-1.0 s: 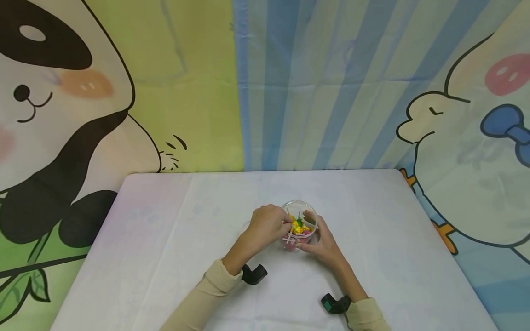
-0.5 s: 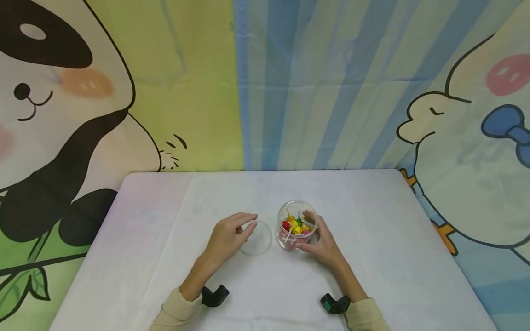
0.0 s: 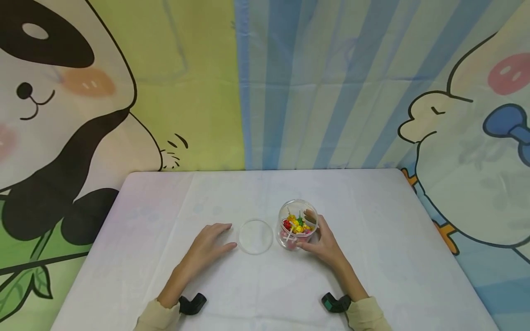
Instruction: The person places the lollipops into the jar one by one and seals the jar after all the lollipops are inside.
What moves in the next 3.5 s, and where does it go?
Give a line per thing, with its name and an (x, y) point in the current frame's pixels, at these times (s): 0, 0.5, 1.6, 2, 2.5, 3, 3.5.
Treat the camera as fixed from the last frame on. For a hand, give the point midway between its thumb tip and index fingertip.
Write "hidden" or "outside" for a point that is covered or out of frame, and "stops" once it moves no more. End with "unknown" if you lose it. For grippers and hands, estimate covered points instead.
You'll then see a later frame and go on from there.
clear round plastic jar lid: (255, 236) (255, 236) (256, 232) (258, 225) (263, 211) (289, 214) hidden
left hand: (231, 236) (248, 237) (250, 229) (253, 222) (262, 205) (291, 217) unknown

